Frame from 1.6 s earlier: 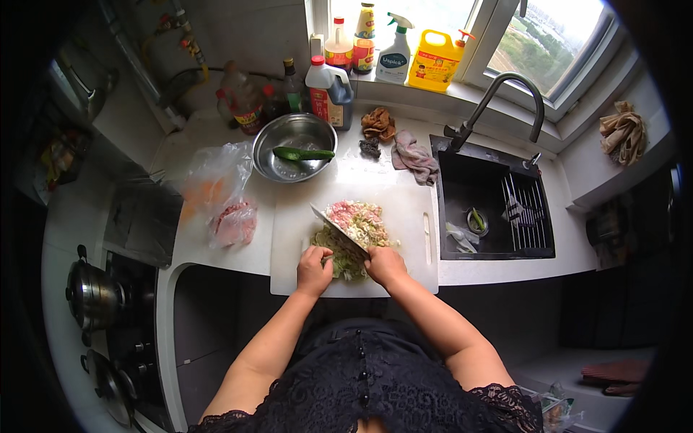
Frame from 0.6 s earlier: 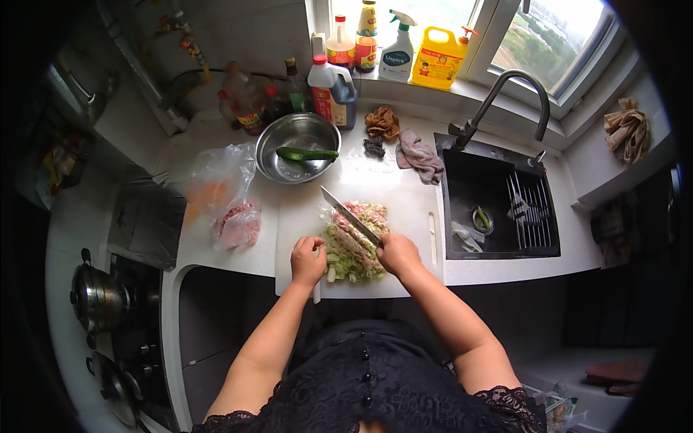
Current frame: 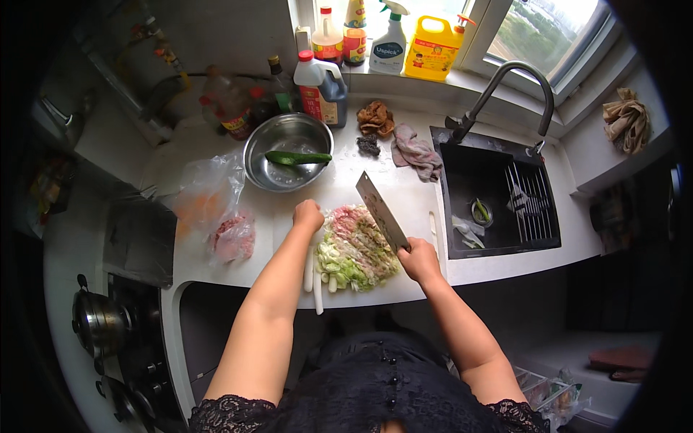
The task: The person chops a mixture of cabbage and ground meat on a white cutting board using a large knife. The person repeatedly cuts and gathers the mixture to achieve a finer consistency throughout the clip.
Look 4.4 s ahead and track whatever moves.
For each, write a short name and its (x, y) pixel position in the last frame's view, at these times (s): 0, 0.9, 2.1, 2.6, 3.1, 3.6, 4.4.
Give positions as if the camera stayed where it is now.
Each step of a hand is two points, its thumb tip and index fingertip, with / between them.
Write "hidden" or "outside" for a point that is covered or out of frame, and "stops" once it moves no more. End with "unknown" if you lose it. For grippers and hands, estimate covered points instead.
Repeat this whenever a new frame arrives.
large kitchen knife: (382, 214) (348, 235) (362, 244) (382, 296) (380, 280) (380, 254) (348, 233)
left hand: (316, 213)/(315, 208) (328, 267)/(325, 264) (338, 289)/(331, 283) (335, 293)/(330, 290) (336, 282)/(332, 277) (339, 274)/(333, 268) (339, 268)/(335, 262)
right hand: (403, 248)/(402, 246) (378, 265)/(379, 260) (397, 267)/(392, 261) (426, 294)/(419, 290) (422, 279)/(417, 276) (423, 265)/(417, 260) (376, 261)/(378, 257)

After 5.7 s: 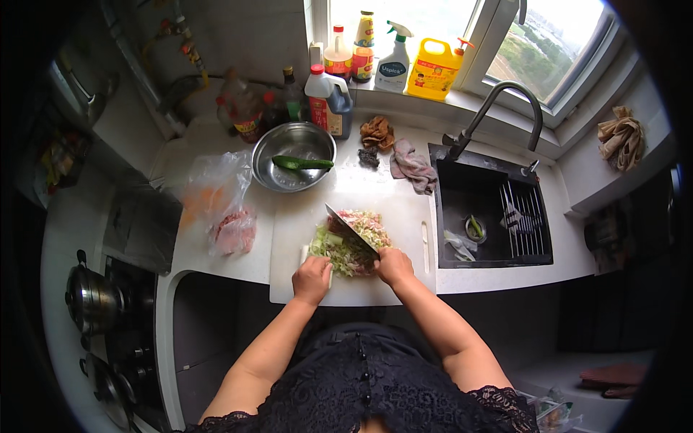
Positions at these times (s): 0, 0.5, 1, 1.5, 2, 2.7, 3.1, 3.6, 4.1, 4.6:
large kitchen knife: (353, 232) (352, 227) (359, 229) (355, 224) (357, 229) (356, 230) (364, 226) (367, 226) (359, 223) (353, 233)
left hand: (330, 266)/(328, 261) (330, 267)/(328, 262) (331, 267)/(330, 263) (329, 267)/(328, 262) (331, 269)/(329, 265) (330, 260)/(330, 256) (328, 242)/(334, 237) (353, 247)/(348, 236) (354, 251)/(353, 252) (357, 252)/(354, 255)

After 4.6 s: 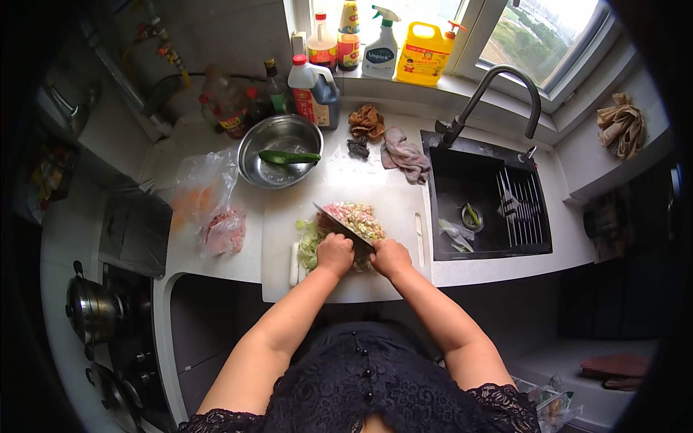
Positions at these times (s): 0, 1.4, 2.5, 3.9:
left hand: (350, 247)/(346, 250) (346, 252)/(344, 255) (350, 259)/(349, 258) (341, 271)/(341, 268)

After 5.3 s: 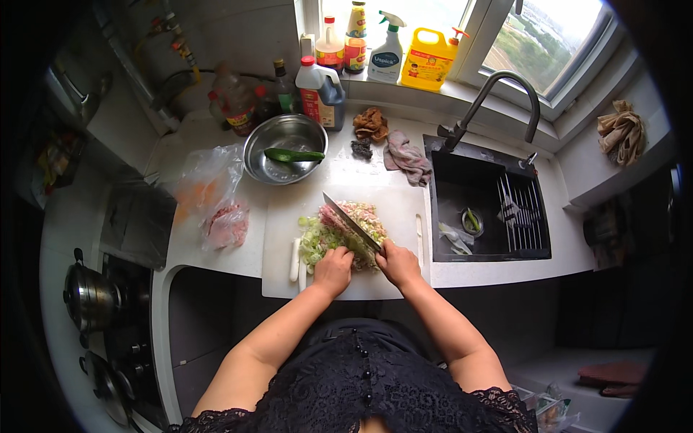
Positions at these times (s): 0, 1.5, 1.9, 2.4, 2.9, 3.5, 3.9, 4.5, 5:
large kitchen knife: (354, 224) (351, 229) (343, 223) (345, 227) (339, 221) (341, 224) (339, 222) (350, 217) (347, 219)
left hand: (348, 263)/(352, 255) (349, 252)/(349, 255) (348, 253)/(347, 256) (348, 252)/(347, 256) (340, 246)/(343, 247) (337, 255)/(338, 253) (333, 257)/(333, 256) (325, 261)/(325, 261) (328, 265)/(328, 264)

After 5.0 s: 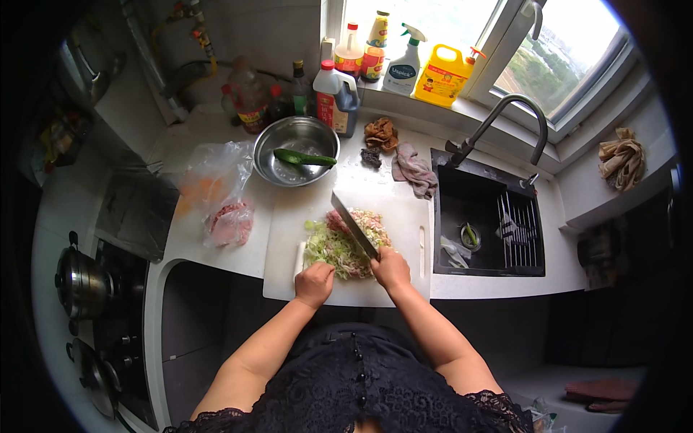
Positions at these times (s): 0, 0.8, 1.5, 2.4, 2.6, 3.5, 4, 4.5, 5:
large kitchen knife: (354, 226) (362, 223) (361, 219) (360, 222) (356, 214) (353, 218) (349, 225) (354, 217) (329, 251)
left hand: (333, 270)/(332, 269) (343, 272)/(341, 271) (336, 272)/(334, 271) (330, 282)/(321, 282) (330, 281)/(319, 280) (329, 280)/(319, 280) (329, 279)/(320, 279) (330, 281)/(318, 280) (330, 285)/(319, 282)
right hand: (374, 259)/(380, 259) (370, 256)/(372, 256) (370, 254)/(371, 253) (373, 255)/(375, 253) (370, 253)/(372, 251) (370, 254)/(371, 252) (367, 258)/(369, 257) (372, 253)/(373, 250) (356, 284)/(358, 281)

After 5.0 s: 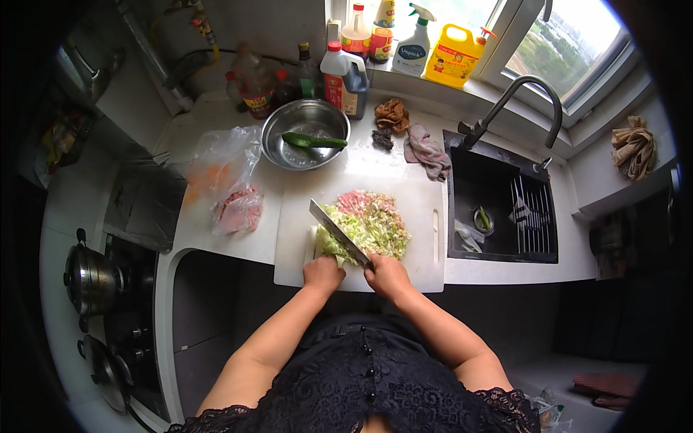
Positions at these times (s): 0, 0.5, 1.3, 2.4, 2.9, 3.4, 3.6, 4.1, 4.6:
large kitchen knife: (340, 235) (351, 256) (359, 257) (351, 206) (360, 207) (360, 206) (367, 209) (373, 203) (371, 208)
short pale leek piece: hidden hidden (339, 204) (343, 246) (351, 255) stops
long thin white leek stalk: hidden (317, 275) (328, 250) stops
left hand: (341, 270)/(331, 266) (320, 260)/(313, 256) (339, 205)/(333, 211) (347, 247)/(340, 245) (351, 263)/(346, 257) (345, 266)/(341, 263) stops
right hand: (368, 269)/(371, 265) (390, 283)/(385, 277) (395, 283)/(393, 280) (380, 236)/(383, 236) (385, 236)/(388, 236) (388, 236)/(389, 234) (391, 238)/(392, 236) (396, 236)/(397, 233) (395, 241)/(397, 239)

